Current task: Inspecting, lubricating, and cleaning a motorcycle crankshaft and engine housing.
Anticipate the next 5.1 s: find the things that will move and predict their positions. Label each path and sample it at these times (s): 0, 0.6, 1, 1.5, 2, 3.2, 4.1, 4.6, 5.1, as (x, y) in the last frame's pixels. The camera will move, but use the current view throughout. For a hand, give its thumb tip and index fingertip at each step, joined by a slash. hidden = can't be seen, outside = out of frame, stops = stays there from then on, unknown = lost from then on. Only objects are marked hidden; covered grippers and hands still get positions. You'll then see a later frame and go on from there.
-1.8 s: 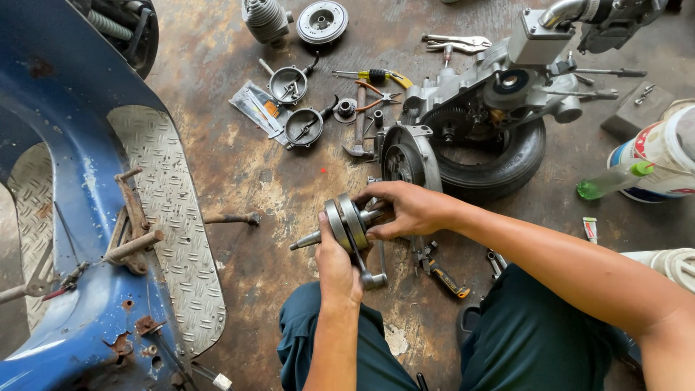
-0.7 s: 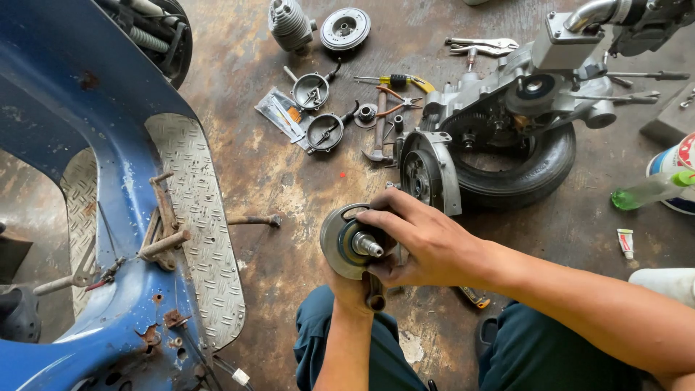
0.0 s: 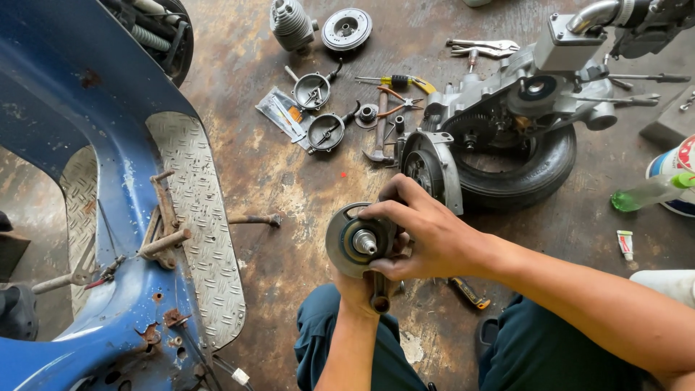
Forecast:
steel crankshaft with connecting rod: (359, 241) (360, 240) (360, 241) (439, 238) (455, 240) (427, 239) stops
clear oil bottle with green cap: (652, 191) (652, 191) (652, 191) (652, 191) (626, 193) (541, 249) (499, 253) (492, 254) (492, 252)
dark round oil seal ring: (363, 240) (364, 239) (363, 241) (447, 240) (458, 240) (430, 237) (427, 237) (431, 237) (433, 237)
left hand: (342, 233)/(372, 215) (343, 230)/(373, 214) (345, 237)/(367, 218) (418, 223)/(453, 219) (441, 228)/(475, 226) (383, 228)/(435, 215) stops
right hand: (381, 266)/(361, 214) (388, 266)/(365, 213) (391, 270)/(368, 213) (657, 148)/(690, 128) (606, 186)/(665, 188) (539, 277)/(514, 211) (511, 279)/(463, 230) (511, 283)/(462, 233) (506, 282)/(460, 232)

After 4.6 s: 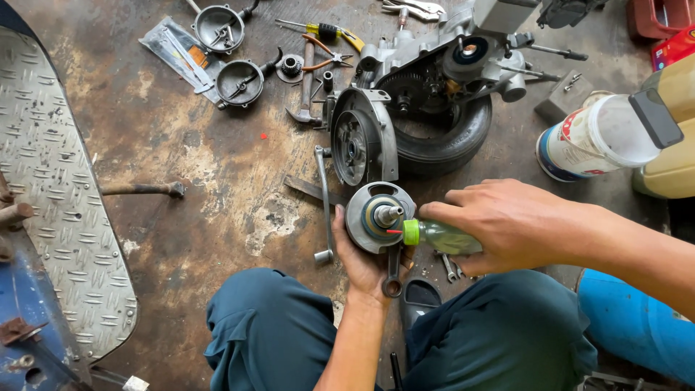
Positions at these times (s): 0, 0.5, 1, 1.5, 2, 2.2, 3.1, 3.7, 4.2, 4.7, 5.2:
clear oil bottle with green cap: (444, 236) (445, 234) (458, 230) (463, 230) (448, 236) (448, 236) (461, 232) (447, 236) (446, 237) (444, 236) (474, 230)
right hand: (468, 268)/(420, 214) (464, 267)/(419, 213) (475, 263)/(430, 212) (480, 261)/(436, 206) (469, 270)/(423, 216) (466, 270)/(422, 217) (479, 262)/(433, 214) (465, 269)/(426, 223) (466, 269)/(426, 216) (461, 270)/(427, 217) (490, 267)/(442, 215)

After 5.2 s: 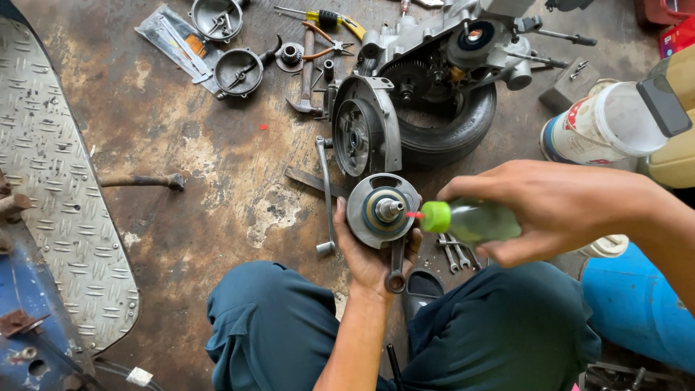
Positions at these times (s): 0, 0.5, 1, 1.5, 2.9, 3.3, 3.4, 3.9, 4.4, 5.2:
clear oil bottle with green cap: (475, 220) (506, 195) (490, 166) (486, 187) (482, 176) (471, 186) (471, 195) (465, 214) (452, 218) (443, 220)
dark round oil seal ring: (386, 210) (385, 211) (384, 212) (387, 213) (378, 223) (376, 221) (375, 220) stops
left hand: (333, 202)/(393, 188) (333, 202)/(402, 190) (333, 204)/(406, 195) (337, 204)/(411, 196) (328, 207)/(392, 195) stops
right hand: (492, 258)/(442, 207) (502, 216)/(482, 171) (482, 172)/(497, 139) (477, 188)/(497, 165) (484, 205)/(484, 143) (472, 214)/(463, 157) (466, 223)/(452, 169) (467, 244)/(435, 182) (454, 251)/(426, 199) (456, 248)/(420, 193)

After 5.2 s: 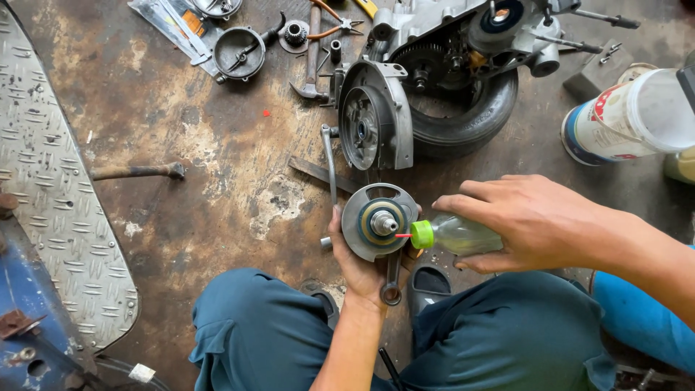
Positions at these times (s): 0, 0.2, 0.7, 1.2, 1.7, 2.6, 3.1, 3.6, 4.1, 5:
steel crankshaft with connecting rod: (380, 223) (380, 223) (381, 222) (381, 224) (386, 229) (391, 239) (390, 238) (392, 238) (391, 236) (386, 228)
clear oil bottle with green cap: (458, 235) (455, 235) (453, 235) (458, 235) (470, 226) (455, 228) (458, 225) (456, 226) (467, 215) (489, 177)
dark round oil seal ring: (381, 222) (382, 222) (382, 221) (382, 223) (389, 230) (397, 241) (396, 239) (397, 239) (396, 237) (389, 227)
left hand: (329, 209)/(398, 198) (329, 209)/(398, 197) (329, 209)/(399, 197) (329, 209)/(399, 200) (335, 214)/(396, 205) (337, 223)/(404, 209) (336, 223)/(405, 211) (340, 222)/(406, 212) (340, 223)/(407, 213) (335, 215)/(408, 204)
right hand: (470, 267)/(434, 201) (468, 269)/(429, 206) (466, 271)/(431, 203) (470, 271)/(437, 204) (475, 261)/(444, 191) (486, 264)/(445, 194) (489, 261)/(448, 190) (484, 261)/(444, 193) (487, 256)/(446, 190) (481, 185)/(508, 163)

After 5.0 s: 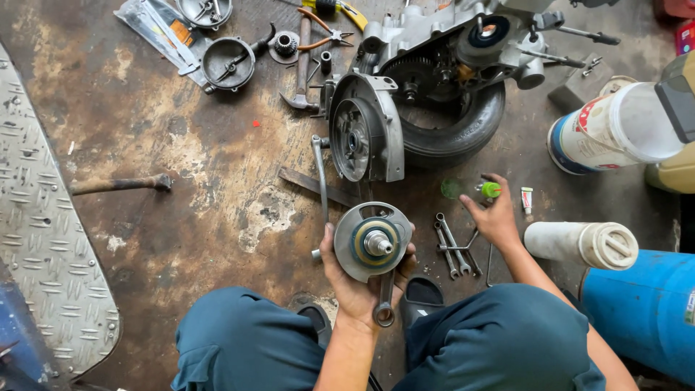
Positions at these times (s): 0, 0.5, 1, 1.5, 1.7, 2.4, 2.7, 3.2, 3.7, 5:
clear oil bottle with green cap: (470, 190) (466, 193) (484, 187) stops
dark round oil seal ring: (376, 241) (376, 240) (377, 238) (380, 237) (380, 236) (387, 239) (387, 239) (390, 240) (392, 242) (445, 217)
left hand: (322, 230)/(394, 218) (322, 228)/(392, 216) (323, 227)/(393, 216) (325, 223)/(392, 212) (328, 222)/(390, 211) (335, 221)/(390, 212) (335, 222)/(386, 209) (336, 223)/(383, 211) (338, 224)/(385, 211) (324, 220)/(391, 208)
right hand: (463, 198)/(487, 176) (460, 202)/(485, 175) (501, 182)/(540, 136) (450, 219)/(440, 175) (428, 247)/(416, 183) (409, 277)/(382, 209) (407, 275)/(382, 211) (405, 265)/(387, 209) (408, 267)/(387, 212) (462, 250)/(444, 183)

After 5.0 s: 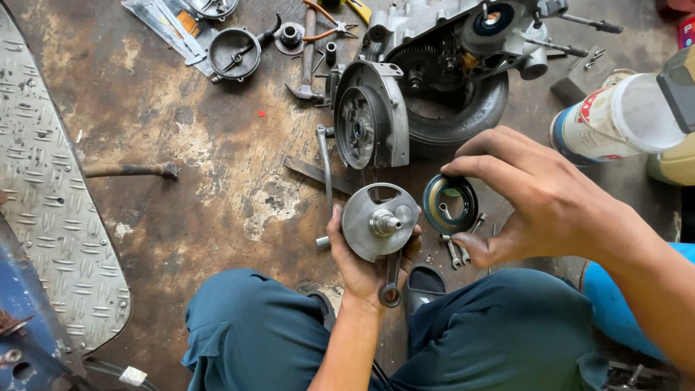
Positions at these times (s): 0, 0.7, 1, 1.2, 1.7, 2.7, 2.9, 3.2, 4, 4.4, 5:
steel crankshaft with connecting rod: (379, 223) (372, 221) (353, 219) (355, 217) (354, 219) (317, 212) (321, 214) (320, 214) (332, 218) (335, 219) (339, 221)
dark round oil seal ring: (450, 203) (460, 185) (447, 193) (440, 197) (426, 211) (434, 202) (424, 207) (421, 207) (455, 196) (458, 193) (450, 188)
left hand: (329, 209)/(396, 197) (323, 207)/(390, 194) (305, 209)/(374, 191) (305, 209)/(375, 191) (305, 212)/(372, 193) (272, 223)/(338, 182) (275, 223)/(340, 184) (276, 220)/(339, 184) (286, 216)/(351, 189) (286, 219)/(353, 190) (292, 217)/(356, 191)
right hand: (468, 237)/(449, 167) (461, 219)/(463, 164) (446, 211)/(456, 177) (437, 215)/(449, 181) (427, 229)/(433, 191) (428, 216)/(443, 192) (418, 222)/(432, 198) (416, 221)/(428, 198) (482, 193)/(461, 202) (490, 191)/(464, 203) (485, 184)/(458, 195)

